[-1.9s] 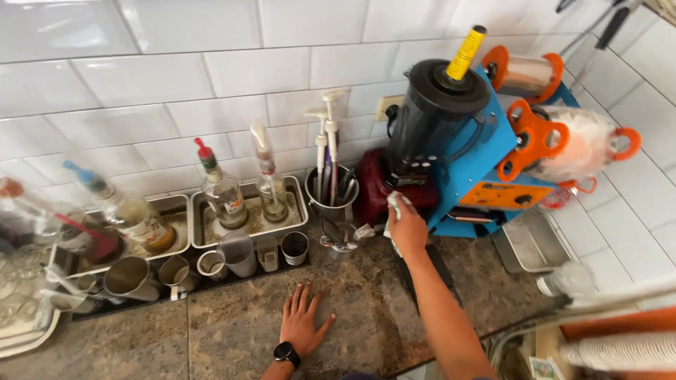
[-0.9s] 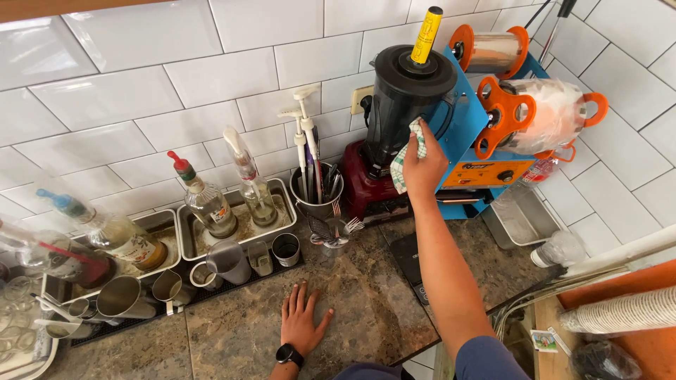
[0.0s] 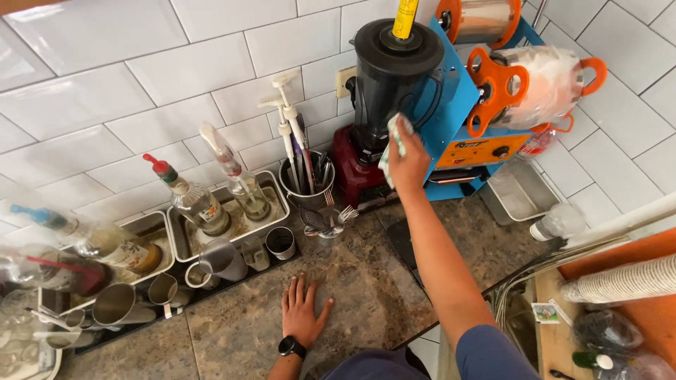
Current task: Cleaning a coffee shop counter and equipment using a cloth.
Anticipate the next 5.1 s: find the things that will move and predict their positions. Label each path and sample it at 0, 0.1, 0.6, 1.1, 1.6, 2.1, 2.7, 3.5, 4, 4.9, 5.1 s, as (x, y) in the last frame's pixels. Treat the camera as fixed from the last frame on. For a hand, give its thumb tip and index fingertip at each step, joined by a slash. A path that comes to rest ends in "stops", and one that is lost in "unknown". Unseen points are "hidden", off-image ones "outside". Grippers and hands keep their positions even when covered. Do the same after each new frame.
white and green checked cloth: (393, 145) (388, 159) (386, 159) (386, 158) (399, 140) (392, 160) (396, 252) (382, 270) (377, 298) (376, 295) (382, 297)
left hand: (331, 300)/(314, 281) (332, 300)/(314, 280) (333, 300)/(317, 281) (333, 300)/(317, 280) (334, 302)/(318, 281) (332, 298)/(316, 279) (332, 298)/(317, 278) (332, 299)/(317, 280) (335, 302)/(322, 287) (360, 284)/(364, 273) (369, 303)/(366, 276)
right hand: (391, 139)/(398, 121) (385, 150)/(390, 134) (390, 144)/(399, 126) (390, 139)/(397, 124) (406, 120)/(416, 107) (393, 140)/(404, 124) (418, 256)/(411, 232) (369, 290)/(366, 265) (385, 296)/(385, 275) (379, 283)/(381, 274) (394, 308)/(393, 296)

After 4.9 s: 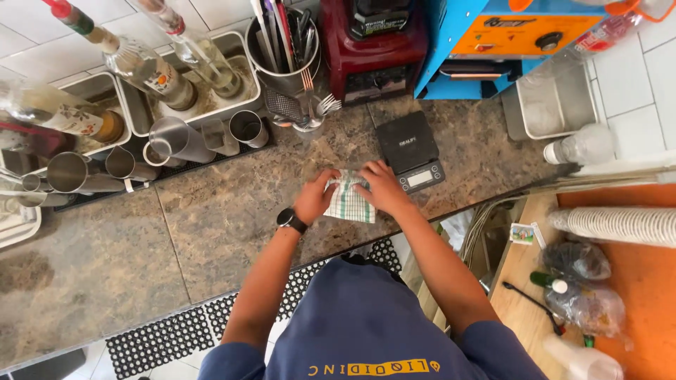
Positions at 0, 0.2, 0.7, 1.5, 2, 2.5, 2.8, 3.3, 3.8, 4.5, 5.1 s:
white and green checked cloth: (350, 198) (354, 201) (353, 203) (351, 203) (346, 193) (335, 190) (355, 207) (300, 224) (334, 188) (343, 189) (329, 214)
left hand: (334, 185)/(340, 175) (340, 205)/(340, 178) (342, 235)/(344, 220) (333, 199)/(324, 200) (290, 201)/(280, 194) (215, 238)/(193, 226) (200, 236)/(182, 218) (200, 239)/(183, 220) (193, 239)/(173, 220) (188, 242)/(167, 223) (191, 234)/(175, 216)
right hand: (356, 187)/(359, 178) (365, 213)/(366, 202) (366, 223)/(362, 219) (367, 207)/(376, 191) (330, 210)/(327, 183) (312, 202)/(324, 172) (326, 219)/(338, 190) (278, 237)/(287, 209) (311, 191)/(332, 170) (320, 199)/(336, 173) (318, 232)/(318, 205)

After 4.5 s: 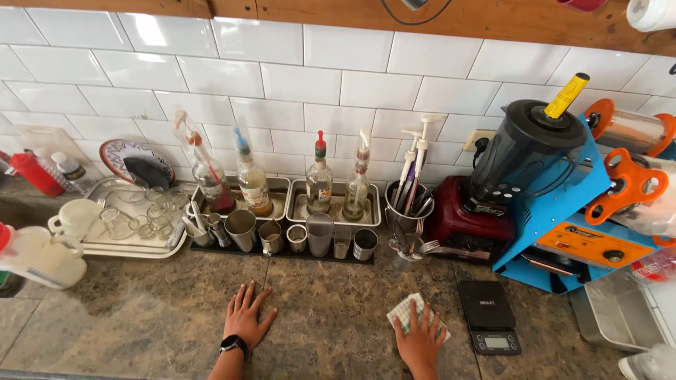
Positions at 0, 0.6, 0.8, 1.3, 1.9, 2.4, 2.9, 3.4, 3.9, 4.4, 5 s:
white and green checked cloth: (416, 319) (401, 337) (416, 338) (401, 347) (357, 335) (400, 331) (396, 326) (358, 347) (347, 337) (411, 329) (433, 337)
left hand: (275, 311)/(268, 288) (280, 305)/(275, 285) (280, 308)/(276, 289) (266, 312)/(267, 294) (266, 328)/(263, 303) (266, 329)/(261, 305) (269, 338)/(264, 313) stops
right hand: (394, 321)/(413, 303) (384, 352)/(393, 324) (395, 333)/(418, 320) (382, 351)/(399, 327) (335, 350)/(345, 321) (379, 339)/(394, 315) (374, 326)/(396, 306) (338, 364)/(348, 330) (320, 350)/(336, 321) (387, 327)/(410, 310) (414, 333)/(435, 317)

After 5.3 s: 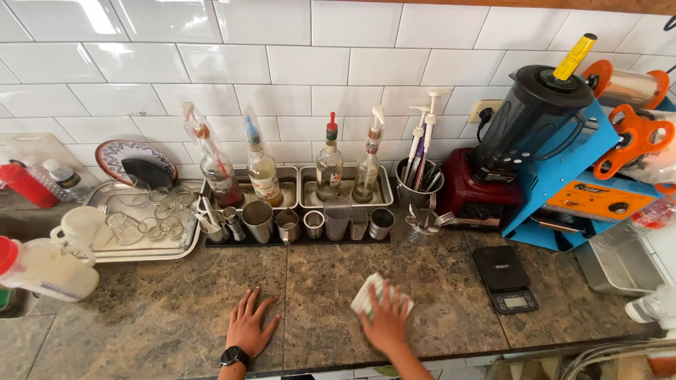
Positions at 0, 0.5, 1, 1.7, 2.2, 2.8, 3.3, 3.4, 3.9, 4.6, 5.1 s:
white and green checked cloth: (379, 300) (395, 293) (376, 307) (401, 306) (394, 306) (400, 299) (442, 300) (421, 297) (448, 313) (441, 310) (417, 320)
right hand: (360, 308)/(373, 282) (381, 299)/(395, 269) (356, 317)/(362, 290) (381, 315)/(387, 291) (372, 306)/(386, 283) (378, 297)/(393, 276) (423, 285)/(442, 272) (401, 286)/(419, 271) (425, 301)/(445, 286) (417, 301)/(435, 284) (394, 324)/(403, 300)

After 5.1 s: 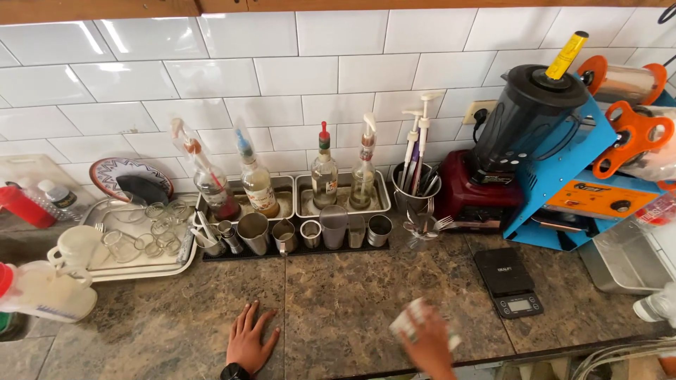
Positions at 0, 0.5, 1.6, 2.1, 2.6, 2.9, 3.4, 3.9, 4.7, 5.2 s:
white and green checked cloth: (423, 326) (427, 317) (421, 300) (451, 325) (446, 338) (438, 319) (448, 318) (413, 324) (438, 311) (338, 323)
right hand: (400, 331)/(407, 306) (406, 311)/(421, 287) (400, 289)/(420, 270) (430, 314)/(449, 295) (426, 339)/(436, 311) (418, 305)/(439, 293) (427, 306)/(446, 288) (393, 330)/(400, 301) (418, 299)/(439, 283) (332, 303)/(342, 279)

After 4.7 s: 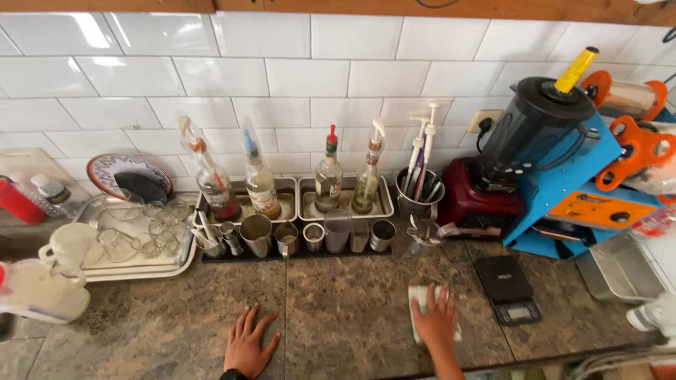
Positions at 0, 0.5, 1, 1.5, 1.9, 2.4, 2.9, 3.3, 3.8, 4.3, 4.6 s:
white and green checked cloth: (433, 313) (335, 327) (338, 318) (290, 331) (314, 323) (288, 307) (294, 347) (297, 306) (280, 356) (325, 310) (297, 343)
left hand: (278, 335)/(273, 315) (283, 331)/(270, 318) (353, 321)/(345, 292) (310, 343)/(294, 308) (340, 344)/(322, 302) (308, 313)/(291, 285) (315, 351)/(307, 331) (317, 305)/(306, 279) (298, 353)/(294, 338) (347, 313)/(341, 285) (322, 352)/(313, 323)
right hand: (413, 301)/(434, 285) (329, 306)/(338, 282) (420, 306)/(438, 292) (421, 305)/(440, 294) (418, 303)/(438, 285) (417, 307)/(440, 289) (417, 308)/(440, 290) (417, 309)/(439, 292) (416, 310)/(438, 294) (418, 309)/(440, 292) (414, 313)/(437, 298)

